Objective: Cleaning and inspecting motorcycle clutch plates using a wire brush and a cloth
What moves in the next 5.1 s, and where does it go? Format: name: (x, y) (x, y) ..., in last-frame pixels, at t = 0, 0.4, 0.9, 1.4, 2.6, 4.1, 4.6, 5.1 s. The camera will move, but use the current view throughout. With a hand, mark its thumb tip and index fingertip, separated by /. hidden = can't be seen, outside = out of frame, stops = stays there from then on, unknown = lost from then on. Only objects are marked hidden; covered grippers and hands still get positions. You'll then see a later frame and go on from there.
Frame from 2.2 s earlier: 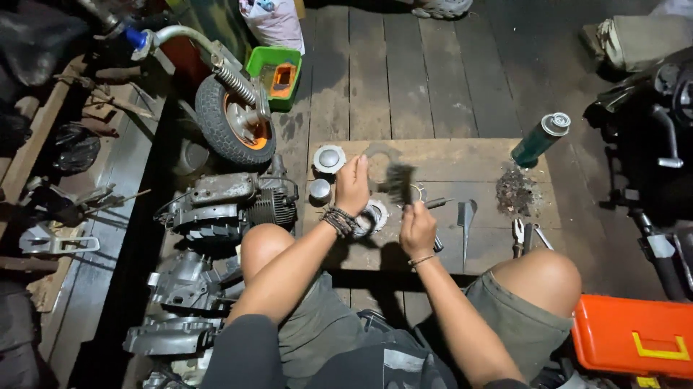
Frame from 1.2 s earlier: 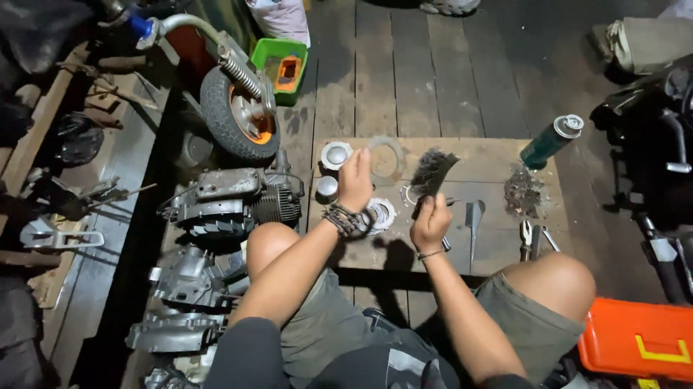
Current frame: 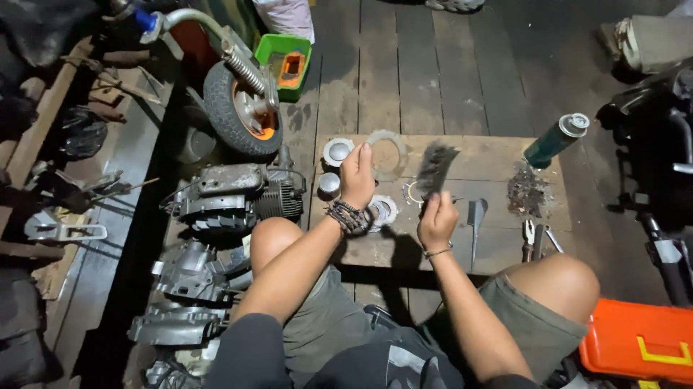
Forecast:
wire brush with red handle: (435, 179) (415, 217) (414, 179) (427, 176) (442, 172) (485, 175) (474, 174) (481, 179)
shiny steel clutch plate: (384, 156) (386, 152) (392, 163) (386, 162) (408, 152) (452, 167) (453, 169) (435, 149)
left hand: (365, 145)/(374, 167) (363, 142)/(374, 162) (380, 150)/(384, 171) (369, 149)/(375, 171) (388, 141)/(398, 155) (438, 153)/(443, 167) (442, 161)/(445, 172) (416, 137)/(426, 156)
right hand: (436, 195)/(429, 204) (419, 229)/(421, 238) (414, 194)/(411, 202) (429, 193)/(421, 201) (447, 187)/(443, 197) (495, 195)/(500, 195) (484, 192)/(489, 192) (491, 200)/(499, 203)

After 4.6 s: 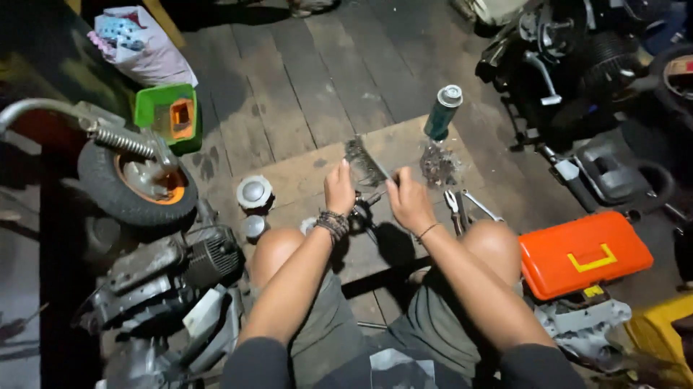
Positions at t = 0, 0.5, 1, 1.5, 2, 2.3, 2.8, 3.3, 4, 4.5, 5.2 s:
wire brush with red handle: (375, 168) (380, 185) (364, 209) (355, 229) (345, 233) (323, 250) (305, 240) (281, 233) (316, 200) (303, 221) (312, 217)
shiny steel clutch plate: (358, 168) (329, 158) (324, 173) (334, 201) (303, 197) (321, 201) (317, 197) (281, 187) (304, 195) (317, 215) (318, 222)
left hand: (344, 164)/(353, 171) (306, 154)/(324, 167) (300, 165)/(314, 175) (315, 196)/(327, 208) (279, 201)/(299, 212) (300, 203)/(319, 214) (291, 198)/(311, 206) (251, 192)/(275, 199) (276, 198)/(301, 210) (301, 210)/(313, 227) (306, 222)/(322, 231)
right hand: (389, 181)/(395, 178) (400, 185)/(408, 185) (393, 199)/(401, 197) (383, 207)/(390, 202) (381, 211)/(387, 208) (367, 215)/(369, 209) (361, 201)/(366, 195) (370, 183)/(369, 185) (384, 172)/(385, 175) (365, 198)/(369, 202) (357, 200)/(368, 206)

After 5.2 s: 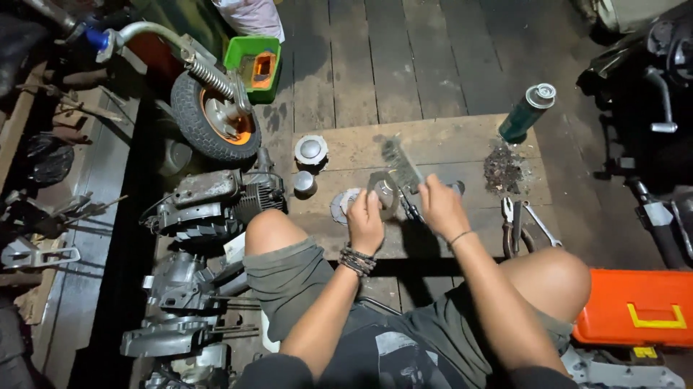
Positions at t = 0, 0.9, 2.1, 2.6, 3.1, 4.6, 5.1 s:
wire brush with red handle: (409, 169) (444, 165) (429, 212) stops
shiny steel clutch plate: (381, 194) (355, 189) (363, 202) (375, 211) (375, 218) stops
dark friction clutch plate: hidden hidden hidden (348, 198) (348, 198) (344, 205) (333, 183)
black-handled screwdriver: (409, 206) (409, 206) (404, 181) (400, 178) (407, 162) (405, 164) (411, 163)
left hand: (369, 191)/(381, 205) (346, 191)/(345, 189) (358, 205)/(355, 213) (369, 216)/(366, 218) (349, 210)/(350, 211) (332, 192)/(335, 200) (324, 177)/(313, 174)
right hand: (421, 186)/(428, 194) (456, 187)/(462, 190) (413, 195)/(421, 193) (413, 192)/(417, 191) (427, 173)/(430, 171) (413, 171)/(415, 166) (417, 167)/(421, 162)

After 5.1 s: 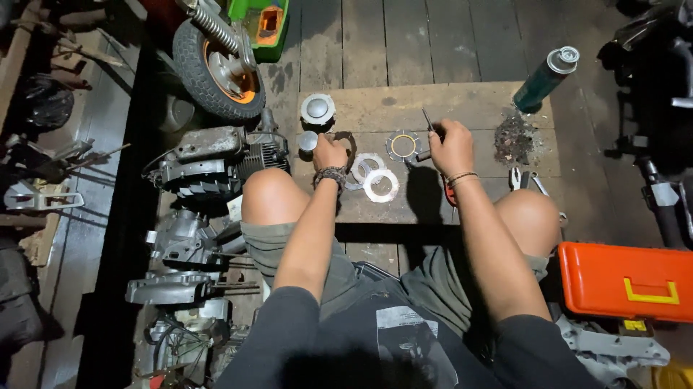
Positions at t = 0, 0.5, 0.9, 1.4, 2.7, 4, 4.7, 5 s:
shiny steel clutch plate: (381, 185) (381, 185) (381, 185) (376, 186) (336, 181) (334, 187) stops
dark friction clutch plate: (341, 147) (371, 142) (397, 163) (404, 166) (406, 167) (395, 183) stops
black-handled screwdriver: (432, 125) (425, 134) (414, 148) (422, 152) (418, 153) (407, 173) stops
dull grey clutch plate: (353, 176) (353, 176) (353, 176) (353, 175) (326, 170) stops
left hand: (332, 140)/(321, 135) (364, 131)/(355, 124) (386, 159)/(387, 161) (398, 197)/(380, 158) (348, 189)/(335, 167) (385, 210)/(385, 182) stops
right hand: (431, 134)/(436, 130) (428, 140)/(427, 135) (407, 161)/(413, 150) (417, 160)/(424, 152) (416, 157)/(422, 147) (396, 197)/(396, 182) stops

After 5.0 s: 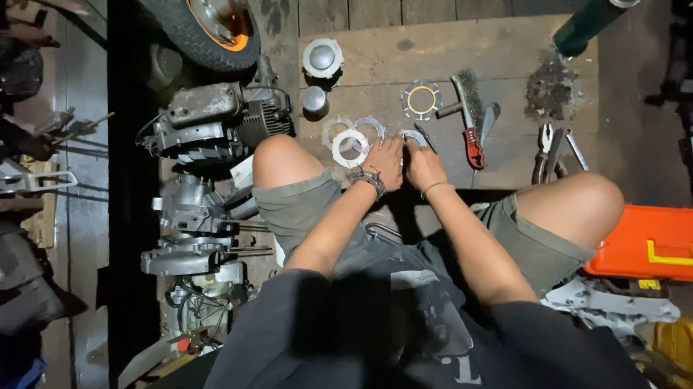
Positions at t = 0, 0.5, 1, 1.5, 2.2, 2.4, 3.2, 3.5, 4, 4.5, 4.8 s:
left hand: (399, 177)/(400, 140) (396, 176)/(397, 145) (397, 176)/(397, 146) (397, 171)/(398, 144) (400, 171)/(398, 139) (401, 169)/(400, 138) (399, 166)/(399, 138) (399, 157)/(398, 136) stops

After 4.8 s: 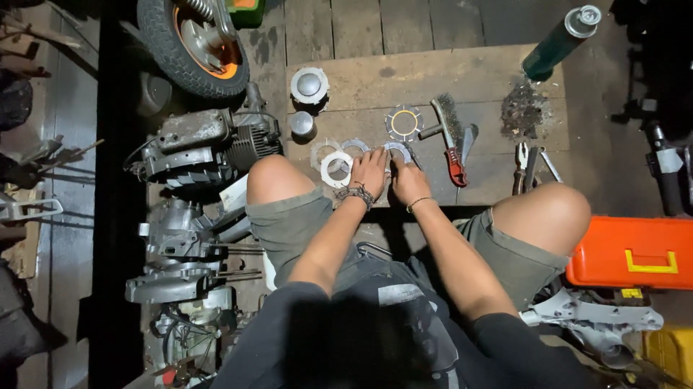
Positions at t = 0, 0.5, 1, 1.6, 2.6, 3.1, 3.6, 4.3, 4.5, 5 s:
right hand: (397, 178)/(395, 159) (398, 177)/(396, 158) (399, 173)/(397, 154) (397, 173)/(397, 156) (397, 175)/(395, 163) (397, 184)/(397, 174) (396, 184)/(395, 166) stops

